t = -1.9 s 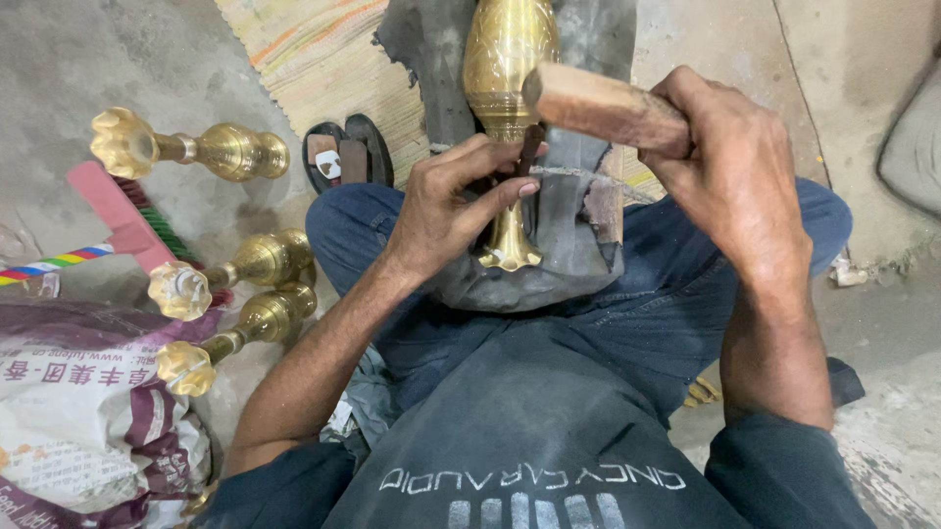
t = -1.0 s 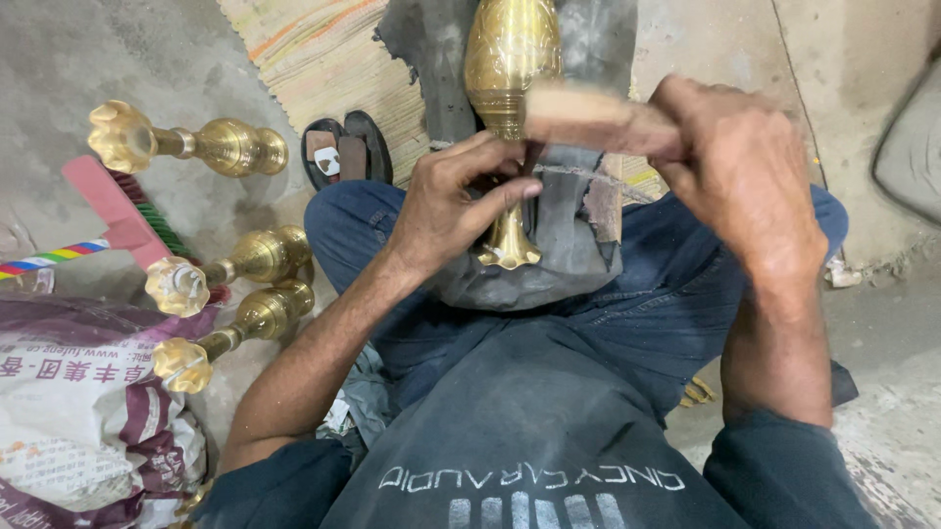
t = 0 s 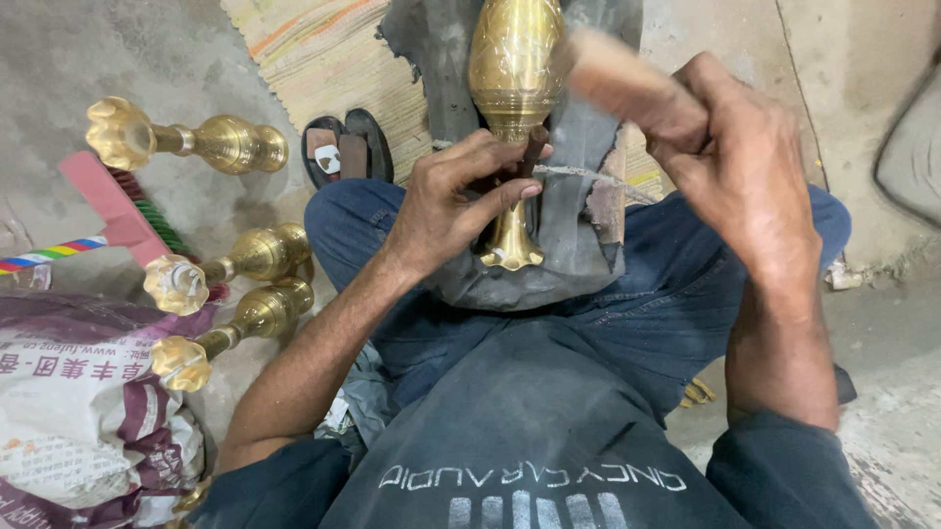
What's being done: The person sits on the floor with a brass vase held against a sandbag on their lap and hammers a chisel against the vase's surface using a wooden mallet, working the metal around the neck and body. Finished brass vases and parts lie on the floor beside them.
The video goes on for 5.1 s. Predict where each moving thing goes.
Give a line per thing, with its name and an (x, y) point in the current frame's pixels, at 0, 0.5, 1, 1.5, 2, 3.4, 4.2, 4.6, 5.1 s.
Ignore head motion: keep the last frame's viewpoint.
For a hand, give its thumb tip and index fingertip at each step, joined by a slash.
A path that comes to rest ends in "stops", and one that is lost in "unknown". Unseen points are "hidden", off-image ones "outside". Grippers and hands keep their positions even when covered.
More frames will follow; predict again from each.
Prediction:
right hand: (655, 128)/(682, 101) (652, 151)/(677, 110) (658, 134)/(684, 94) (658, 146)/(682, 103) (665, 136)/(682, 88) (669, 135)/(693, 88) (651, 139)/(678, 105) (651, 129)/(684, 101) (661, 136)/(684, 95)

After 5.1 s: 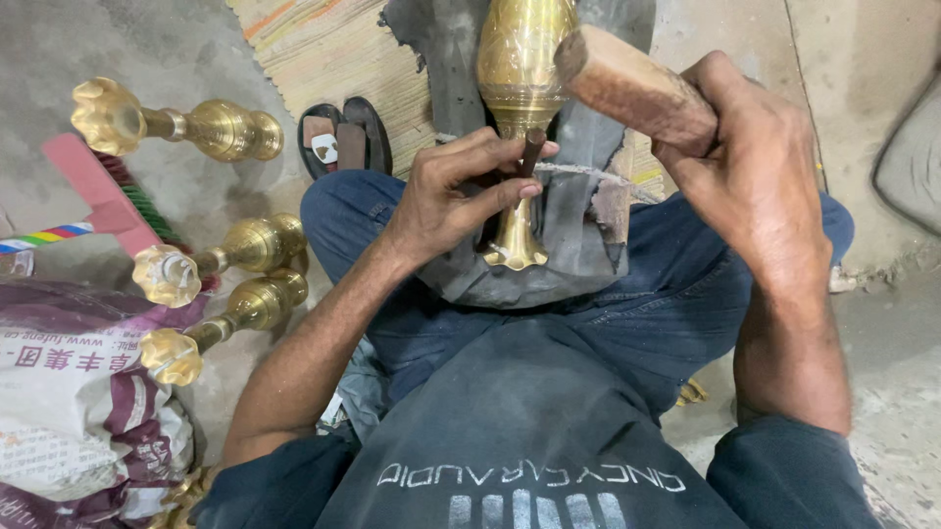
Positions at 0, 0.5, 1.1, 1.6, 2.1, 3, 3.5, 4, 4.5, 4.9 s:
wooden mallet: (647, 94) (644, 128) (647, 84) (654, 79) (648, 126) (647, 125) (649, 125) (646, 129) (627, 152) (608, 146)
small metal chisel: (529, 157) (529, 168) (534, 159) (533, 159) (535, 160) (529, 169) (529, 168) (527, 171) (507, 173) (533, 182)
left hand: (532, 196)/(546, 150) (532, 193)/(536, 160) (532, 197)/(542, 158) (533, 196)/(542, 153) (534, 197)/(543, 154) (532, 199)/(540, 158) (531, 200)/(538, 161) (529, 203)/(539, 177) (522, 205)/(527, 167) (536, 212)/(524, 173)
right hand: (666, 136)/(691, 96) (683, 146)/(692, 110) (662, 129)/(692, 92) (677, 133)/(707, 99) (689, 152)/(707, 116) (686, 145)/(699, 110) (704, 143)/(709, 116) (693, 150)/(701, 118) (663, 162)/(677, 130) (633, 167)/(641, 135)

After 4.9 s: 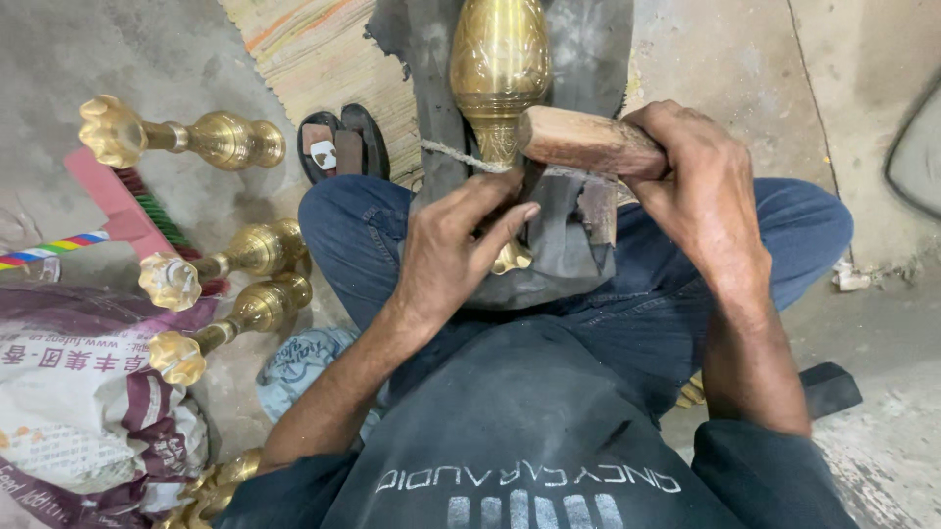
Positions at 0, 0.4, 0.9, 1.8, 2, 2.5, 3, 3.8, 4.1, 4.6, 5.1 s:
wooden mallet: (603, 145) (589, 128) (587, 139) (583, 144) (602, 108) (584, 141) (591, 133) (590, 150) (594, 145) (617, 115) (654, 95)
small metal chisel: (526, 184) (506, 175) (501, 182) (506, 182) (509, 175) (508, 180) (513, 178) stops
left hand: (530, 213)/(516, 174) (512, 207)/(497, 166) (511, 210)/(496, 179) (516, 208)/(498, 177) (512, 209)/(500, 167) (516, 207)/(504, 170) (515, 207)/(505, 164) (518, 211)/(506, 173) (516, 211)/(509, 168) stops
right hand: (630, 166)/(636, 133) (620, 150)/(625, 114) (627, 161)/(629, 121) (616, 162)/(621, 126) (603, 158)/(630, 123) (617, 165)/(625, 130) (618, 145)/(642, 124) (628, 171)/(635, 141) (633, 162)/(641, 135) (624, 140)/(651, 122) (609, 165)/(636, 141)

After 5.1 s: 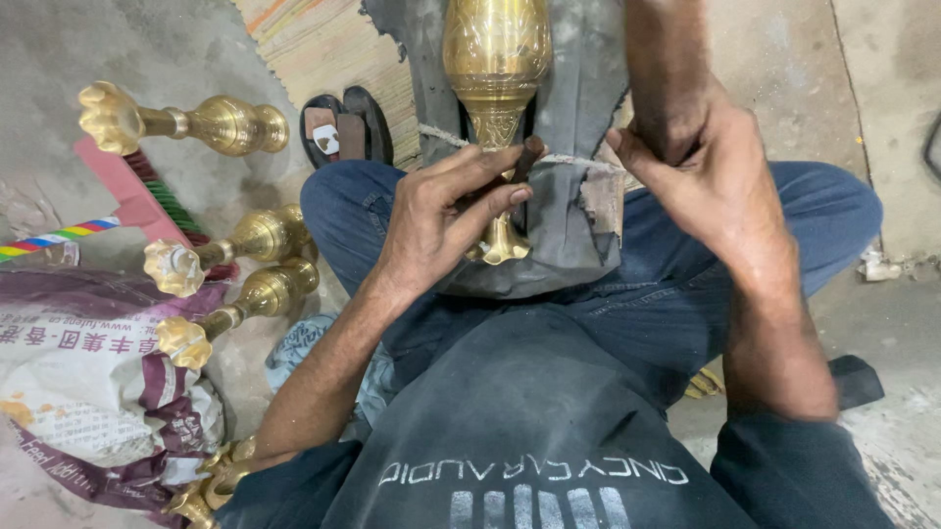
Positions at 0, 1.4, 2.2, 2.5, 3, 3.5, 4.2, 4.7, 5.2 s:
wooden mallet: (669, 71) (609, 140) (594, 22) outside (572, 1) (615, 92) (683, 51) (619, 90) (644, 66)
small metal chisel: (523, 163) (517, 182) (474, 142) (420, 151) (542, 160) (523, 146) stops
left hand: (516, 200)/(516, 154) (517, 203)/(524, 159) (482, 164)/(486, 121) (440, 169)/(436, 133) (542, 196)/(544, 146) (528, 183)/(517, 141) (522, 187)/(515, 144) (519, 185)/(509, 149) (518, 185)/(513, 142)
right hand: (620, 147)/(649, 121) (648, 155)/(659, 120) (581, 103)/(625, 21) (523, 79)/outside (542, 76)/outside (650, 128)/(646, 69) (649, 95)/(692, 82) (629, 111)/(661, 84) (621, 120)/(663, 96)

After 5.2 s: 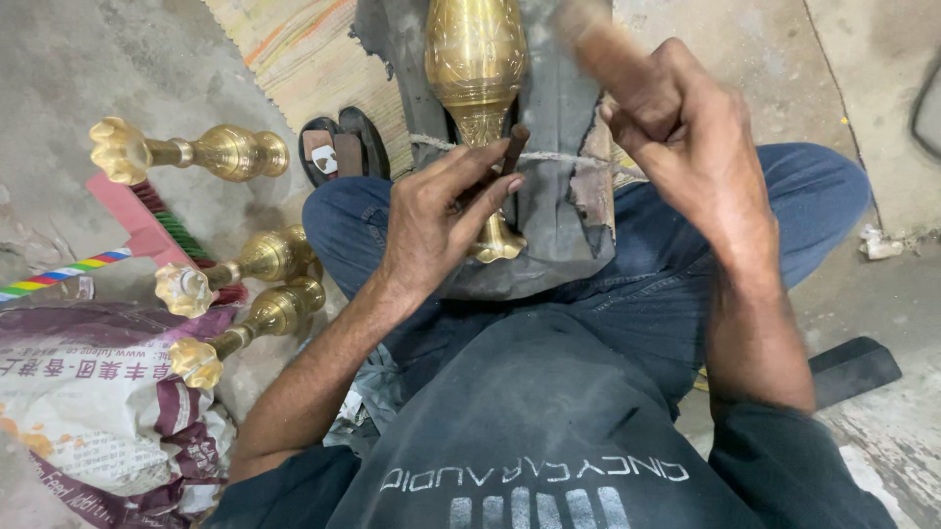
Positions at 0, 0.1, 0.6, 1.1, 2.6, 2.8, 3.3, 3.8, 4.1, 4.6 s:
wooden mallet: (625, 66) (591, 120) (594, 117) (612, 87) (604, 119) (603, 125) (632, 102) (678, 75) (605, 137) (615, 135)
small metal chisel: (512, 154) (510, 160) (512, 160) (517, 158) (518, 167) (517, 170) (526, 165) (528, 168) (521, 178) (524, 176)
left hand: (512, 189)/(504, 148) (514, 189)/(501, 159) (516, 190)/(505, 151) (515, 193)/(511, 147) (518, 194)/(514, 151) (522, 198)/(519, 160) (517, 200)/(522, 155) (522, 202)/(528, 159) (524, 204)/(526, 167) (523, 206)/(530, 156)
right hand: (607, 119)/(646, 93) (624, 141)/(639, 111) (627, 127)/(638, 100) (624, 118)/(653, 99) (646, 130)/(654, 105) (642, 134)/(647, 104) (635, 122)/(666, 100) (627, 129)/(660, 96) (646, 150)/(652, 119) (661, 137)/(669, 119)

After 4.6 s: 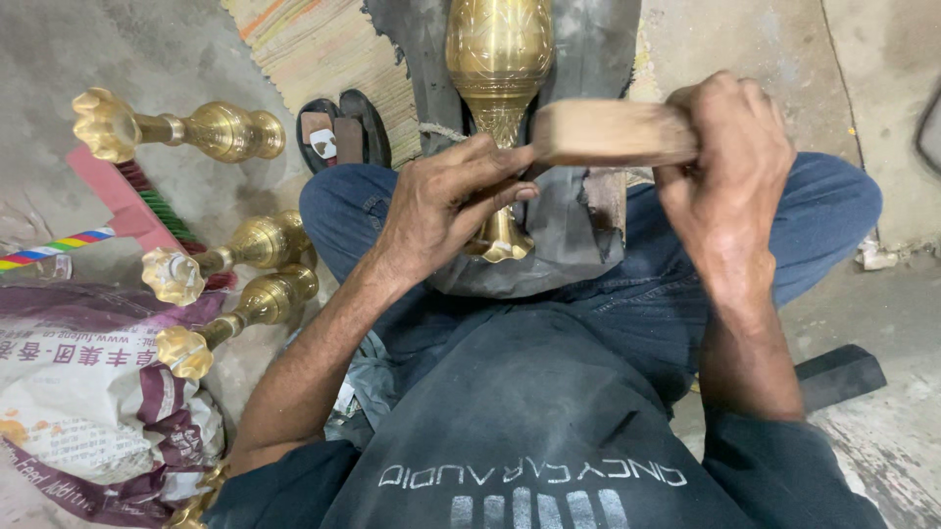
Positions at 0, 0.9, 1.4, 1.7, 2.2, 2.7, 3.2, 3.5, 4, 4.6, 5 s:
wooden mallet: (625, 134) (632, 132) (567, 69) outside outside (613, 76) (607, 70) (619, 98) (620, 95) (596, 68) (610, 98)
small metal chisel: (531, 172) (534, 171) (531, 167) (398, 152) (505, 160) (489, 158) (487, 159) (490, 169) stops
left hand: (528, 202)/(537, 151) (523, 201)/(537, 152) (520, 201)/(528, 160) (422, 166)/(412, 131) (517, 190)/(509, 148) (496, 178)/(483, 143) (499, 179)/(482, 151) (503, 181)/(480, 162) (502, 183)/(479, 164) (501, 183)/(483, 148) (502, 182)/(490, 155)
right hand: (670, 138)/(681, 121) (663, 139)/(684, 118) (600, 95)/(633, 51) (516, 85)/outside (551, 76)/outside (649, 91)/(646, 43) (689, 101)/(697, 77) (672, 106)/(683, 78) (667, 102)/(681, 77) (638, 94)/(658, 50) (646, 105)/(651, 65)

